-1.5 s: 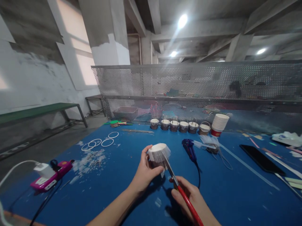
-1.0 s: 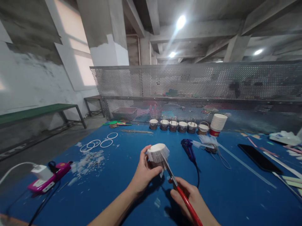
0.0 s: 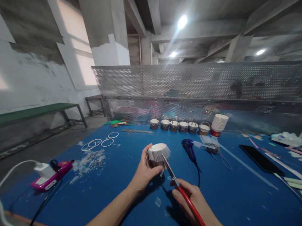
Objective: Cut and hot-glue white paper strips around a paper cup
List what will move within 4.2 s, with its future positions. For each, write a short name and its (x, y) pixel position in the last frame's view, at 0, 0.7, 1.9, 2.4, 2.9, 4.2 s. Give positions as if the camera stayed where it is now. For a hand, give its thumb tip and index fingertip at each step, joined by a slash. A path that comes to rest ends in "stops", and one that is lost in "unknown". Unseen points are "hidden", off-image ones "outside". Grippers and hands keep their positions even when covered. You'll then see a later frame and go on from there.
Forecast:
twine-wrapped paper cup with white fringe: (159, 155) (160, 157) (160, 155) (158, 153) (160, 155) (163, 160)
red and yellow scissors: (178, 186) (180, 187) (184, 183) (181, 184) (186, 181) (197, 177)
left hand: (162, 166)/(151, 145) (162, 166)/(151, 144) (161, 165)/(152, 145) (161, 163)/(148, 146) (161, 165)/(153, 144) (163, 172)/(160, 146)
right hand: (171, 189)/(169, 191) (174, 187)/(172, 194) (179, 186)/(174, 187) (175, 184)/(171, 185) (179, 184)/(176, 185) (192, 182)/(191, 188)

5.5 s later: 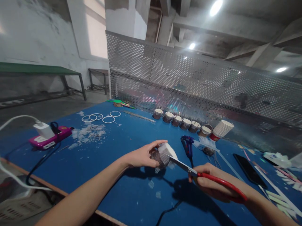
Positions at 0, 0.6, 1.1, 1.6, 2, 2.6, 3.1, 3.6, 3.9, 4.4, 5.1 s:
twine-wrapped paper cup with white fringe: (164, 155) (163, 157) (162, 157) (161, 156) (162, 157) (160, 158) (161, 159) (161, 160) (161, 158) (159, 141) (154, 142)
red and yellow scissors: (198, 174) (198, 177) (197, 177) (195, 176) (197, 179) (192, 174) (192, 177) (189, 175) (189, 175) (187, 191) (184, 162)
left hand: (159, 166)/(167, 142) (156, 169)/(169, 145) (154, 168)/(169, 145) (153, 168)/(169, 146) (154, 168)/(171, 147) (154, 169)/(171, 148) (154, 170)/(172, 150) (154, 170)/(172, 150) (154, 171)/(172, 151) (157, 152)/(159, 130) (152, 134)/(149, 132)
right hand: (196, 180)/(191, 186) (197, 184)/(190, 188) (196, 182)/(191, 189) (193, 182)/(194, 191) (198, 188)/(196, 193) (192, 181)/(189, 188) (193, 187)/(193, 192) (188, 184)/(191, 190) (187, 187)/(198, 189) (190, 199)/(185, 190) (176, 161)/(176, 156)

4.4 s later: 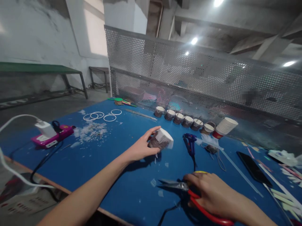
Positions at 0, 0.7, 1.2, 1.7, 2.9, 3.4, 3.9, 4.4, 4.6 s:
twine-wrapped paper cup with white fringe: (161, 139) (156, 141) (154, 139) (152, 136) (155, 139) (149, 134) (142, 123) (150, 131) (156, 137)
red and yellow scissors: (190, 190) (185, 160) (182, 165) (178, 157) (183, 159) stops
left hand: (159, 151)/(161, 128) (154, 133)/(150, 130) (152, 130)/(149, 127) (152, 135)/(146, 126) (158, 142)/(147, 133) (153, 137)/(144, 129) (147, 126)/(136, 118) (154, 138)/(144, 124) (160, 145)/(149, 128)
right hand: (192, 197)/(188, 188) (179, 160)/(179, 154) (181, 166)/(181, 156) (177, 160)/(175, 156) (160, 149)/(159, 143) (158, 150)/(158, 152) (152, 162)/(148, 156) (158, 160)/(152, 152) (156, 156)/(164, 142)

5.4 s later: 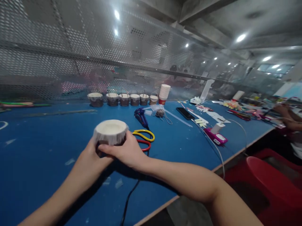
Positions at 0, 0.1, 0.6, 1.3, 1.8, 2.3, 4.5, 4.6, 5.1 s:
twine-wrapped paper cup with white fringe: (111, 137) (112, 136) (110, 137) (140, 110) (149, 132) (147, 135) (138, 159) (133, 161) (124, 150)
left hand: (116, 148)/(112, 131) (120, 148)/(115, 130) (120, 150)/(115, 129) (73, 126)/(74, 121) (132, 187)/(135, 161) (53, 151)/(56, 140) (85, 121)/(85, 124) (84, 120)/(86, 121) (126, 166)/(126, 139)
right hand: (95, 150)/(106, 129) (94, 149)/(106, 129) (96, 150)/(107, 128) (127, 119)/(133, 112) (139, 138)/(143, 135) (138, 144)/(141, 141) (129, 178)/(125, 155) (127, 180)/(123, 154) (119, 165)/(120, 137)

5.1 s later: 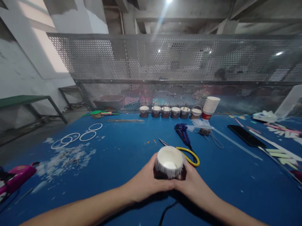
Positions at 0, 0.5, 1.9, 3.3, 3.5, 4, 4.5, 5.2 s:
twine-wrapped paper cup with white fringe: (170, 164) (151, 148) (141, 142) (143, 141) (143, 141) (145, 144) (167, 174) (164, 176)
red and yellow scissors: (184, 154) (176, 154) (163, 137) stops
left hand: (173, 185)/(170, 153) (157, 158)/(151, 144) (144, 147)/(143, 142) (141, 144)/(149, 145) (139, 144)/(150, 144) (142, 151)/(152, 148) (146, 192)/(165, 166) (142, 176)/(160, 157)
right hand: (166, 179)/(165, 149) (182, 161)/(177, 156) (161, 160)/(166, 168) (165, 144)/(168, 149) (172, 140)/(175, 143) (166, 149)/(165, 149) (180, 83)/(181, 79) (118, 169)/(107, 153)

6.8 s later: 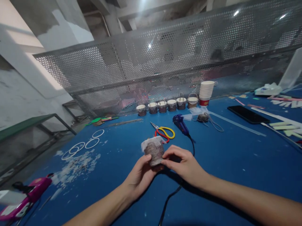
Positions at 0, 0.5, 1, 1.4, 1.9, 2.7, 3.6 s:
twine-wrapped paper cup with white fringe: (154, 150) (153, 151) (155, 152) (152, 150) (146, 145) (140, 141) (141, 142)
blue hot glue gun: (180, 124) (180, 124) (180, 124) (180, 124) (179, 121) (185, 128) (176, 161)
left hand: (154, 155)/(159, 152) (153, 155)/(158, 148) (157, 159)/(161, 151) (158, 159)/(157, 149) (151, 152)/(149, 145) (145, 147)/(143, 143) (147, 149)/(145, 147)
right hand: (163, 161)/(164, 163) (164, 159)/(164, 158) (164, 159)/(164, 162) (186, 134)/(182, 133) (176, 128)/(181, 129) (181, 140)/(178, 138) (169, 165)/(171, 168)

